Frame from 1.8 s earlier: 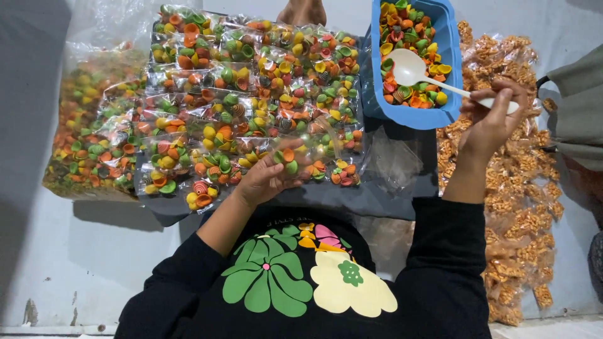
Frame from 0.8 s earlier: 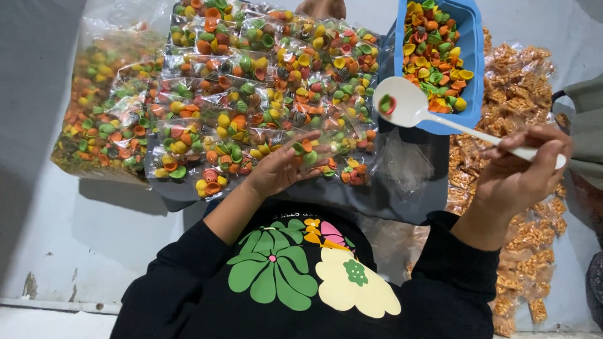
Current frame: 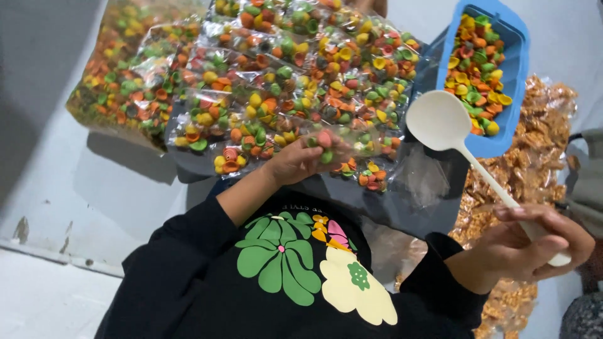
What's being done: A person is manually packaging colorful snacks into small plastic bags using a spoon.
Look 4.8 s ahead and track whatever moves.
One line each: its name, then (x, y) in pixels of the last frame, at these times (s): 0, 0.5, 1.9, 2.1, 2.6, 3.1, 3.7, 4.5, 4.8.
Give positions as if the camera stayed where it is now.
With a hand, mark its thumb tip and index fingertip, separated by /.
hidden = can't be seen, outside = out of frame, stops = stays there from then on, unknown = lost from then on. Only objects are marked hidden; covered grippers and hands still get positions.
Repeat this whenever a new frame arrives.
white plastic spoon: (466, 153) (518, 128) (493, 100) (492, 94) (489, 106) (481, 103) (498, 127) (436, 165) (448, 164)
small clear bag of colorful snacks: (330, 145) (335, 151) (342, 153) (342, 154) (343, 155) (342, 155) (343, 152) (339, 152) (338, 152)
left hand: (320, 153)/(338, 140) (322, 156)/(341, 142) (328, 160)/(349, 146) (327, 160)/(350, 146) (329, 162)/(351, 147) (328, 159)/(353, 144) (331, 156)/(350, 137) (330, 159)/(346, 143) (328, 156)/(342, 143)
right hand: (559, 250)/(555, 221) (540, 168)/(540, 159) (557, 137)/(558, 129) (543, 136)/(547, 127) (561, 144)/(556, 137) (525, 145)/(522, 141) (589, 184)/(575, 175) (526, 264)/(521, 235) (546, 263)/(540, 236)

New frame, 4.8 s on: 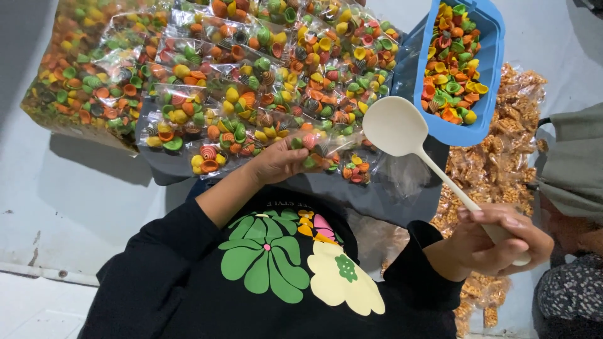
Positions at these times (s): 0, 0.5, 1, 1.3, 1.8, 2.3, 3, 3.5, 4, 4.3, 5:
white plastic spoon: (425, 157) (479, 119) (476, 112) (459, 100) (449, 106) (452, 108) (459, 105) (454, 106) (445, 102) (448, 105) (447, 156)
small clear bag of colorful snacks: (317, 149) (315, 150) (313, 154) (311, 159) stops
left hand: (306, 153)/(320, 139) (303, 157)/(312, 147) (301, 161)/(307, 155) (301, 168)/(314, 159) (297, 170)/(314, 157) (297, 170)/(314, 156) (297, 169)/(314, 157) (295, 170)/(313, 156) (300, 170)/(318, 152) stops
right hand: (520, 250)/(514, 224) (503, 184)/(508, 178) (470, 156)/(473, 145) (460, 145)/(464, 132) (471, 146)/(470, 139) (476, 149)/(476, 143) (480, 151)/(483, 141) (491, 147)/(492, 140) (484, 145)/(485, 139) (491, 148)/(490, 143) (538, 222)/(523, 209)

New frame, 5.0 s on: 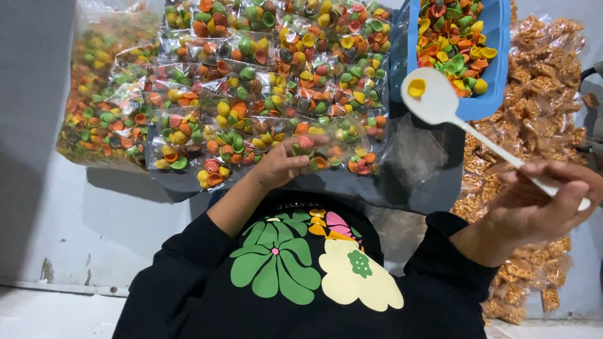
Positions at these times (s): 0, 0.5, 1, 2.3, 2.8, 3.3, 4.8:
white plastic spoon: (462, 124) (392, 152) (476, 81) (467, 67) stops
small clear bag of colorful snacks: (314, 151) (314, 147) (316, 144) (323, 170) (322, 175) (321, 177) (325, 168)
left hand: (309, 162)/(324, 140) (307, 159)/(319, 140) (309, 157)/(318, 126) (314, 168)/(318, 159) (308, 164)/(320, 158) (308, 170)/(318, 163) (322, 188)/(302, 127)
right hand: (587, 186)/(566, 172) (462, 243)/(458, 225) (472, 127)/(469, 123) (323, 174)/(332, 172) (334, 168)/(337, 166) (329, 171)/(329, 164) (324, 179)/(337, 162)

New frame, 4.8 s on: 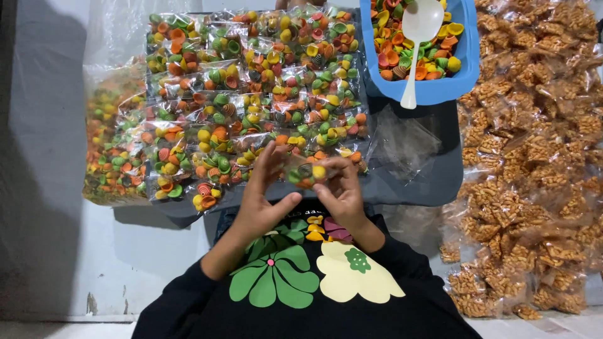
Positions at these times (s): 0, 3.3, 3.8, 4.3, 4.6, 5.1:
small clear bag of colorful snacks: (305, 173) (273, 171) stops
small clear plastic bag: hidden (399, 144) (325, 174) (325, 185) (329, 190) (335, 192)
left hand: (305, 193)/(275, 139) (250, 241)/(251, 239) (311, 206)/(314, 180) (303, 209)/(309, 191) (311, 213)/(319, 195) (314, 217)/(319, 204)
right hand: (313, 185)/(323, 166) (402, 157)/(402, 145) (319, 202)/(311, 197) (342, 187)/(337, 182) (342, 193)/(335, 188) (359, 186)/(352, 181)

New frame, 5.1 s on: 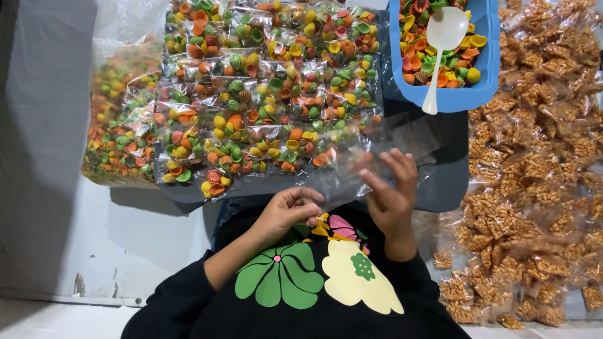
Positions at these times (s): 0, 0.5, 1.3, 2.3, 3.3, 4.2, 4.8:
small clear plastic bag: (339, 185) (339, 208) (324, 206) (318, 193) (319, 191) (331, 190) (325, 183)
left hand: (316, 208)/(321, 196) (312, 215)/(321, 197) (321, 224)/(326, 189) (315, 212)/(311, 168) (300, 198)/(295, 160) (291, 188)/(299, 183) (294, 188)/(299, 184)
right hand: (364, 180)/(359, 174) (352, 203)/(355, 198) (340, 209)/(337, 199) (331, 196)/(329, 180) (343, 201)/(342, 188) (323, 199)/(323, 194) (342, 193)/(330, 186)

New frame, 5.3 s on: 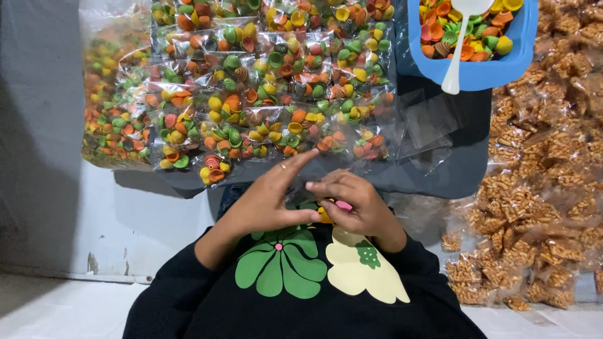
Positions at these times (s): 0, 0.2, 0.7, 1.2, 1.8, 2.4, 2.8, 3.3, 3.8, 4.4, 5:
white plastic spoon: (464, 25) (464, 25) (464, 25) (452, 17) outside outside outside outside outside (405, 85) (446, 33)
small clear plastic bag: (309, 186) (306, 186) (287, 166) (286, 160) (288, 160) (287, 161) (286, 158) (286, 159) (298, 151) (305, 137) (297, 141)
left hand: (318, 217)/(315, 152) (318, 208)/(322, 159) (276, 165)/(308, 149) (270, 153)/(305, 141) (269, 148)/(307, 139) (271, 152)/(307, 140) (267, 150)/(305, 139) (269, 152)/(307, 139) (287, 146)/(324, 129) (289, 132)/(329, 117) (282, 130)/(323, 116)
right hand: (324, 200)/(312, 187) (324, 202)/(311, 192) (435, 111)/(468, 76) (489, 71)/(487, 64) (518, 34)/(518, 21) outside outside outside outside (549, 94)/(547, 76) (569, 80)/(576, 63)

